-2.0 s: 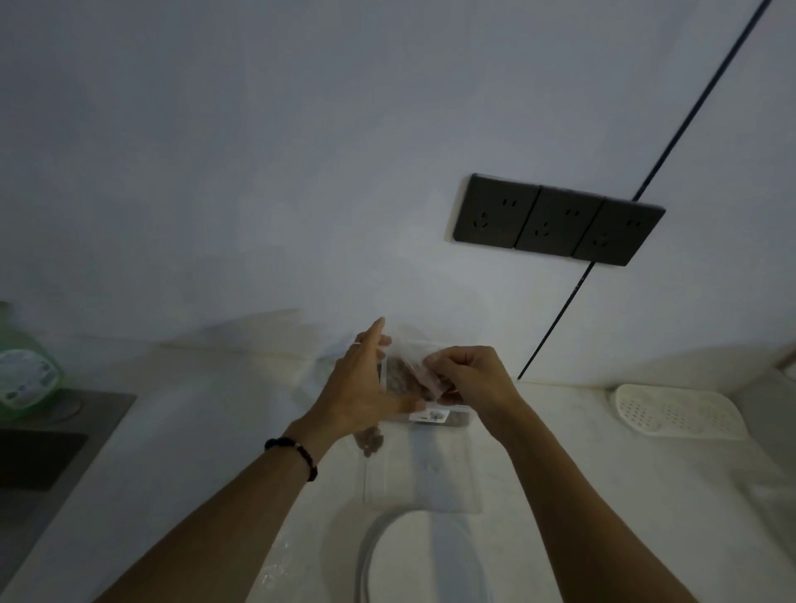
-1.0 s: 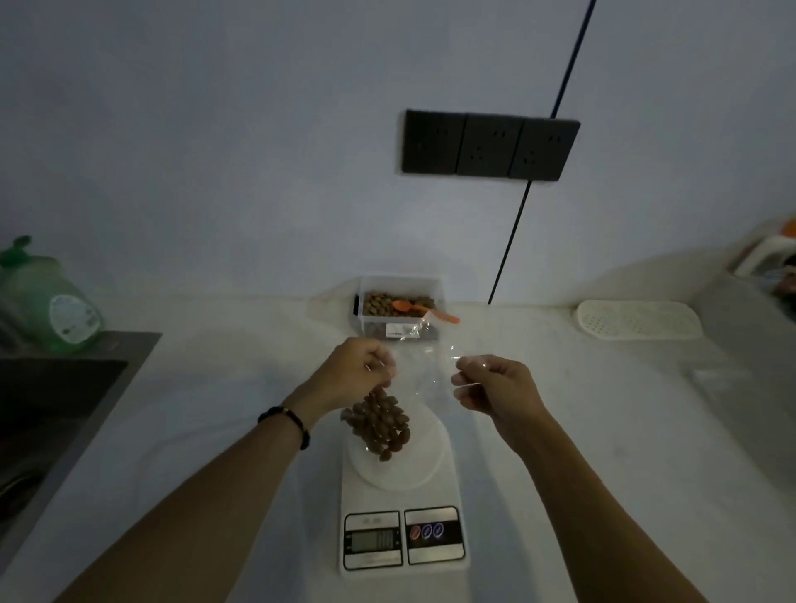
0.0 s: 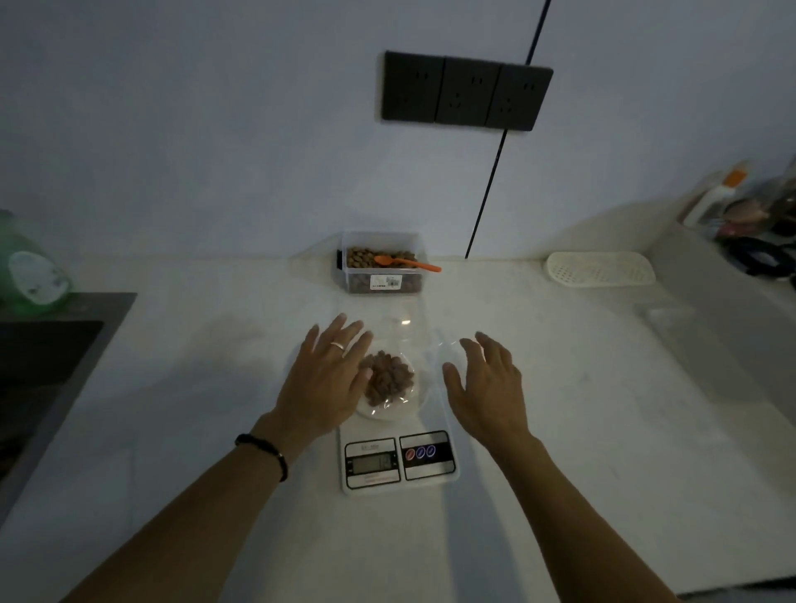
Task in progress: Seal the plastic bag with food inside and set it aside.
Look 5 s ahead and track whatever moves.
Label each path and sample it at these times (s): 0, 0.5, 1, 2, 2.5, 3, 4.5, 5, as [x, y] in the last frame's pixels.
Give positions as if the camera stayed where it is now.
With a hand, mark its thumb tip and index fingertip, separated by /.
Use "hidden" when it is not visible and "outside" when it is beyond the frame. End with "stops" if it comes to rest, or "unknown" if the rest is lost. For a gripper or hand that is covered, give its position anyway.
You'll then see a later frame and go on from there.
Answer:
clear plastic zip bag: [400, 375] [400, 375] [400, 375] [411, 382] [416, 349] [431, 351] [448, 314] [489, 316]
left hand: [366, 366]/[362, 342] [357, 421]/[346, 383] [389, 383]/[382, 350] [450, 331]/[448, 306] [438, 278]/[440, 290] [460, 276]/[463, 284] [468, 247]/[472, 257] [482, 289]/[483, 294]
right hand: [447, 362]/[464, 340] [435, 406]/[445, 367] [452, 384]/[469, 359] [469, 356]/[480, 347] [456, 295]/[452, 302] [466, 288]/[463, 298] [482, 265]/[479, 276] [553, 271]/[546, 281]

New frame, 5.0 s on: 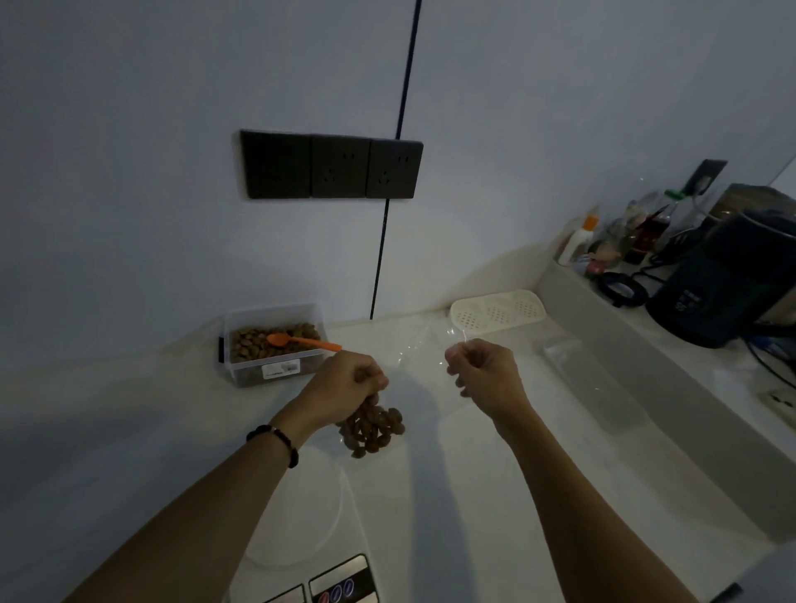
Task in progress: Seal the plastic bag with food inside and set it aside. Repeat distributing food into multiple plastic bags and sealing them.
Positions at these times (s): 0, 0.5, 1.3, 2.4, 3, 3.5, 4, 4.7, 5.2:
clear plastic zip bag: [398, 395] [413, 356] [402, 336] [389, 336] stops
clear plastic zip bag: hidden hidden hidden [571, 375] [579, 344] [500, 349] [355, 451] [323, 473] [297, 502]
left hand: [383, 377]/[385, 385] [403, 336]/[399, 320] [386, 350]/[382, 322] [556, 356]/[551, 339] [559, 320]/[564, 323] [487, 342]/[483, 345] [326, 447]/[326, 424] [321, 496]/[304, 418] [285, 529]/[264, 465]
right hand: [451, 350]/[447, 361] [450, 336]/[444, 342] [422, 343]/[420, 329] [581, 395]/[586, 397] [602, 334]/[600, 333] [531, 340]/[526, 348] [409, 433]/[399, 444] [372, 455]/[363, 470] [363, 480]/[373, 449]

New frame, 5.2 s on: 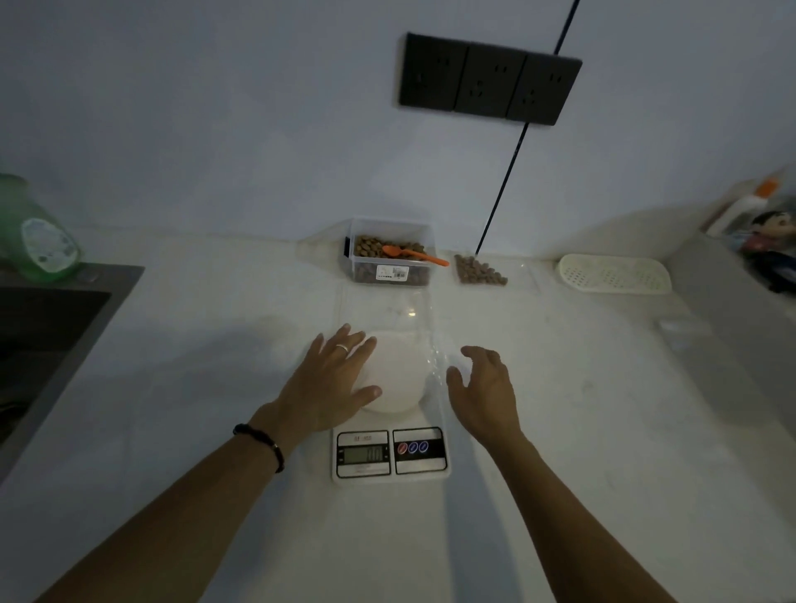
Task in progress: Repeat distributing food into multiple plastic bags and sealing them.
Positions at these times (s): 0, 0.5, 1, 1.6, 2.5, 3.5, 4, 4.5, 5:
clear plastic zip bag: [396, 370] [396, 370] [396, 370] [396, 370] [419, 363] [427, 349] [425, 333] [391, 311] [389, 307]
left hand: [384, 381]/[373, 333] [364, 483]/[343, 412] [365, 496]/[338, 426] [371, 486]/[343, 418] [426, 387]/[411, 314] [461, 375]/[424, 286] [459, 355]/[429, 293] [421, 317]/[384, 276] [417, 310]/[383, 279]
right hand: [452, 368]/[464, 349] [435, 468]/[441, 435] [427, 491]/[432, 452] [417, 482]/[425, 442] [456, 356]/[467, 346] [435, 321]/[433, 326] [441, 329]/[442, 323] [433, 254]/[447, 253] [448, 250]/[440, 257]

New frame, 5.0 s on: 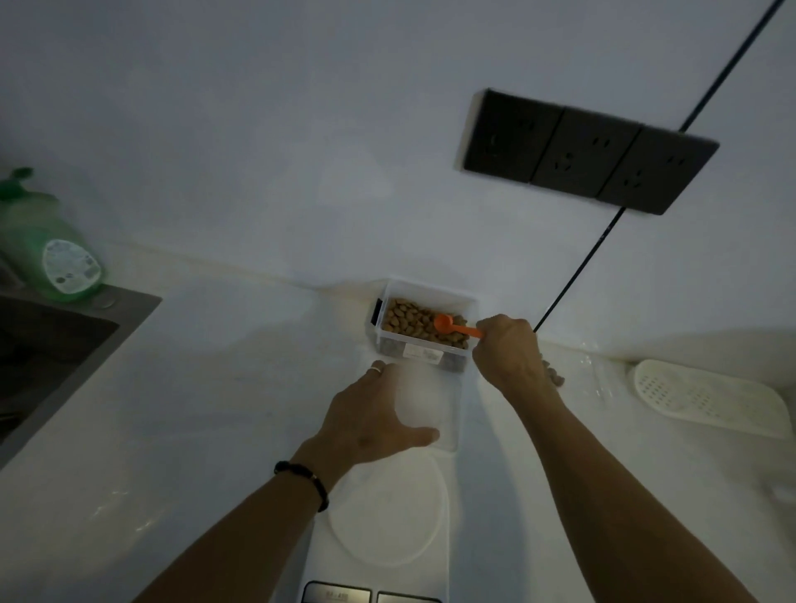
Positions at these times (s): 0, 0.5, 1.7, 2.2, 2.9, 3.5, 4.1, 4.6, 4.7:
clear plastic zip bag: [408, 408] [393, 400] [384, 368] [385, 382] [375, 413] [395, 403] [408, 419] [404, 416] [403, 413]
orange plastic spoon: [461, 328] [445, 340] [434, 322] [477, 320] [456, 343] [473, 329] [474, 349] [487, 331] [484, 327]
left hand: [441, 428]/[407, 372] [422, 421]/[390, 358] [426, 339]/[386, 306] [426, 362]/[389, 318] [429, 383]/[388, 335] [452, 371]/[410, 332] [480, 368]/[421, 338] [473, 367]/[420, 341] [469, 365]/[418, 341]
right hand: [495, 345]/[483, 350] [472, 356]/[459, 356] [487, 323]/[462, 314] [523, 327]/[506, 321] [486, 355]/[475, 348] [518, 355]/[504, 343] [536, 350]/[512, 341] [534, 336]/[518, 329] [521, 331]/[507, 330]

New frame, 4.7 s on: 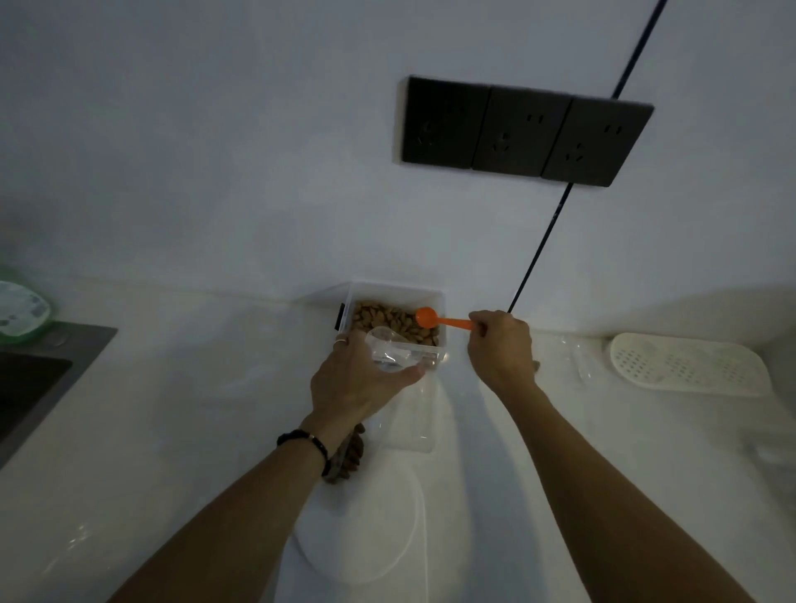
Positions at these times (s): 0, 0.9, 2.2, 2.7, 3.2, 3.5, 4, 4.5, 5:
clear plastic zip bag: [367, 420] [361, 417] [369, 427] [369, 438] [362, 440] [360, 433] [363, 428] [364, 429] [372, 440]
orange plastic spoon: [449, 321] [440, 333] [441, 359] [460, 336] [422, 339] [425, 342] [443, 323] [449, 345] [452, 369]
left hand: [429, 363]/[379, 343] [423, 360]/[366, 335] [444, 382]/[381, 346] [438, 392]/[388, 351] [425, 384]/[377, 350] [421, 379]/[374, 344] [424, 377]/[373, 346] [433, 376]/[382, 342] [448, 403]/[405, 360]
right hand: [483, 321]/[470, 321] [478, 345]/[461, 334] [504, 351]/[480, 342] [511, 341]/[494, 329] [457, 336]/[441, 335] [462, 347]/[446, 345] [486, 342]/[472, 333] [508, 345]/[483, 340] [518, 366]/[496, 356]

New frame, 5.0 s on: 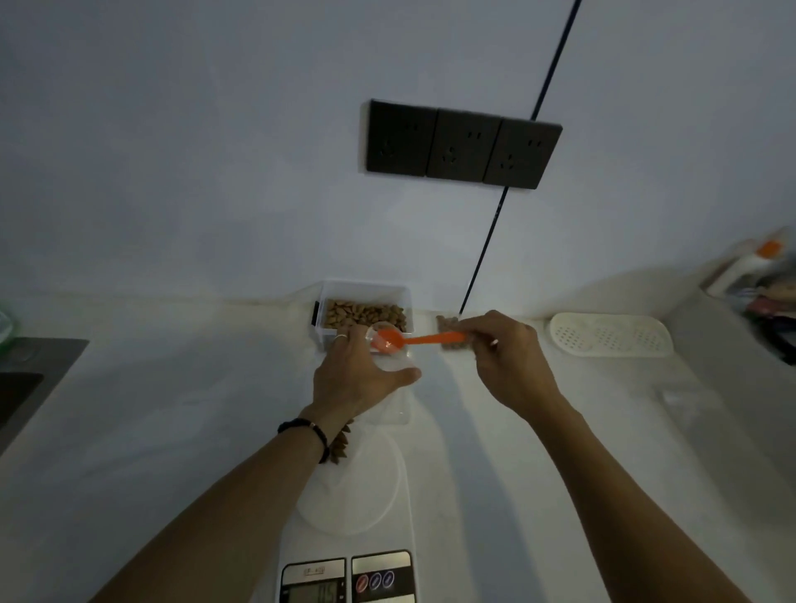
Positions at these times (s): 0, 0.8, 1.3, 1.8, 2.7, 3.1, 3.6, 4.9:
clear plastic zip bag: [354, 416] [364, 448] [363, 451] [365, 450] [365, 450] [365, 450] [365, 450] [390, 432]
orange plastic spoon: [422, 339] [473, 452] [473, 456] [468, 474] stops
left hand: [420, 372]/[380, 341] [452, 495]/[432, 406] [444, 506]/[424, 406] [379, 577]/[348, 480] outside/[267, 569] outside/[282, 545] [381, 516]/[373, 447] [421, 356]/[422, 368]
right hand: [475, 334]/[456, 327] [515, 483]/[502, 486] [498, 473]/[502, 473] [444, 522]/[455, 488] outside/[411, 568] [398, 602]/[420, 547] [446, 495]/[462, 458] [437, 378]/[431, 385]

